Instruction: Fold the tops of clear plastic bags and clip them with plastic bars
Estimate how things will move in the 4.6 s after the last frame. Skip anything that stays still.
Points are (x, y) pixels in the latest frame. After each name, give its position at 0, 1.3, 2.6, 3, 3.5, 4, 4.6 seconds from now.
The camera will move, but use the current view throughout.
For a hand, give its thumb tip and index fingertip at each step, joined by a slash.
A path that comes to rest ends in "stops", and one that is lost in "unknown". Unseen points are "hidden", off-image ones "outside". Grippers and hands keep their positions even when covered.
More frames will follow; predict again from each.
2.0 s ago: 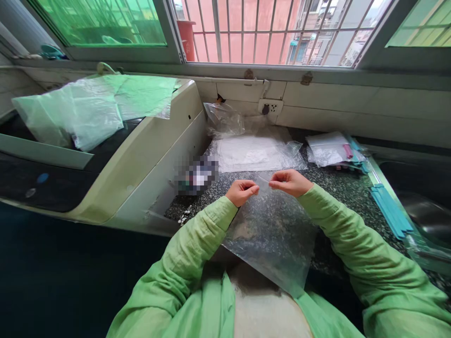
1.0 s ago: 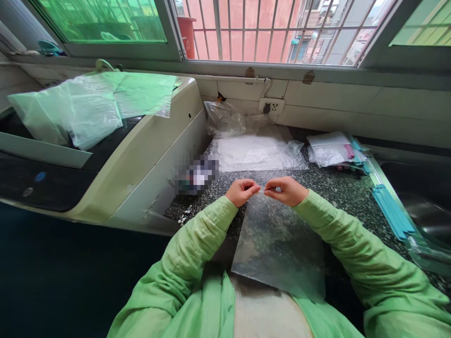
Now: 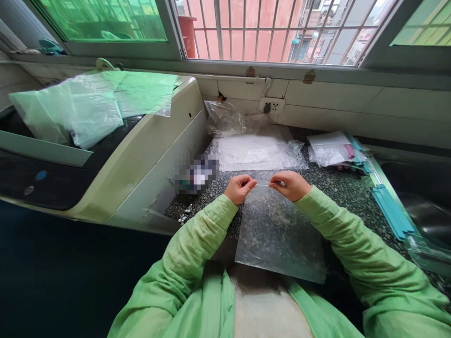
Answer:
clear zip-top plastic bag: (278, 225) (277, 224) (282, 221) (281, 221) (284, 214) (283, 220) (282, 221)
right hand: (269, 184)/(271, 188) (270, 186)/(272, 189) (268, 187)/(270, 190) (277, 185)/(279, 188) (281, 181)/(283, 185) (272, 187)/(275, 190) (272, 186)/(274, 189)

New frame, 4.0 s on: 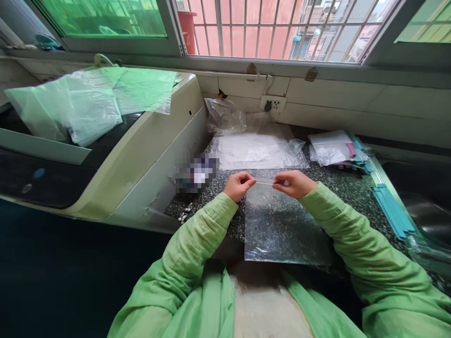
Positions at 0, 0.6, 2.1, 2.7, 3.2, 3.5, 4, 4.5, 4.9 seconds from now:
clear zip-top plastic bag: (283, 219) (282, 220) (281, 219) (282, 221) (273, 218) (272, 217) (270, 217) (269, 216) (266, 216)

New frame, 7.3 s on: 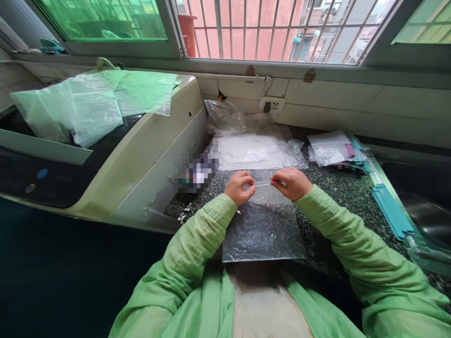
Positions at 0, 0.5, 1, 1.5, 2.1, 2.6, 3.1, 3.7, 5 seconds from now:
clear zip-top plastic bag: (262, 217) (261, 216) (263, 215) (262, 207) (261, 206) (260, 207) (268, 201) (269, 205) (267, 212)
left hand: (255, 186)/(254, 188) (259, 187)/(256, 190) (259, 184)/(258, 186) (269, 178)/(268, 180) (266, 177)/(265, 180) (266, 177)/(265, 180) (263, 170)/(261, 173) (265, 172)/(262, 175) (269, 178)/(267, 181)
right hand: (270, 182)/(272, 185) (268, 184)/(270, 186) (278, 179)/(279, 181) (280, 175)/(280, 178) (284, 173)/(285, 176) stops

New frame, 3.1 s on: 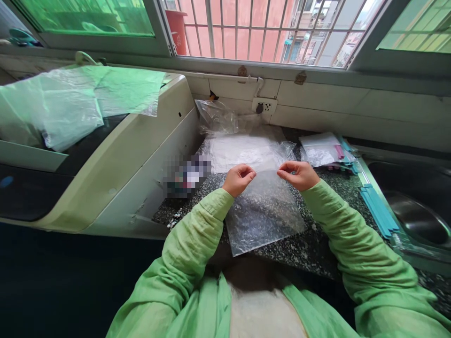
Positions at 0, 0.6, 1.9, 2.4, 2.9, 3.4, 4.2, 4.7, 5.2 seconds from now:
clear zip-top plastic bag: (261, 205) (262, 208) (260, 216) stops
left hand: (255, 173)/(253, 176) (257, 174)/(255, 178) (261, 181)/(260, 184) stops
right hand: (276, 172)/(278, 175) (278, 174)/(281, 177) (276, 175)/(281, 177) (277, 175)/(280, 178) (275, 179)/(278, 182) stops

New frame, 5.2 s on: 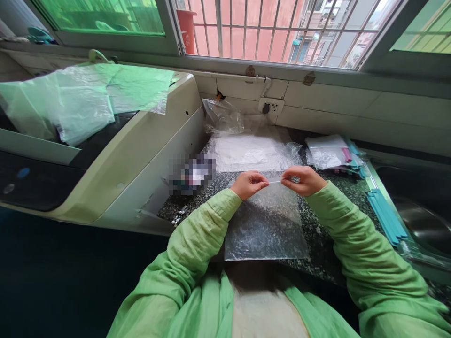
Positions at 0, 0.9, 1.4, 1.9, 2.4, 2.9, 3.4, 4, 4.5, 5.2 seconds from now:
clear zip-top plastic bag: (264, 217) (266, 217) (266, 217) (266, 217) (266, 218) (270, 215) (269, 216) (273, 214) stops

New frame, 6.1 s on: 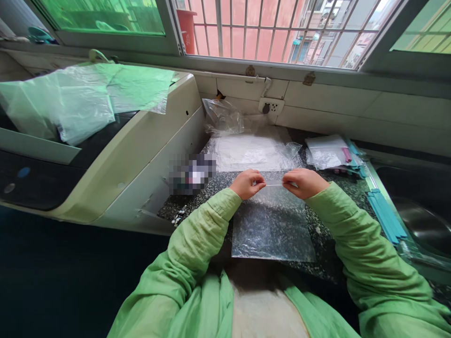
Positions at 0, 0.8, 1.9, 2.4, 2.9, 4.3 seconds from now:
clear zip-top plastic bag: (272, 217) (272, 212) (272, 204) (273, 205) (271, 204) (270, 208)
left hand: (265, 184)/(264, 187) (264, 178)/(260, 178) (258, 166)/(253, 170) (257, 165)/(253, 170) (259, 167)/(254, 171) (261, 169)/(256, 172)
right hand: (283, 183)/(285, 187) (285, 180)/(287, 183) (294, 176)/(296, 180) (294, 174)/(299, 178) (292, 178)/(294, 181) (289, 178)/(290, 182)

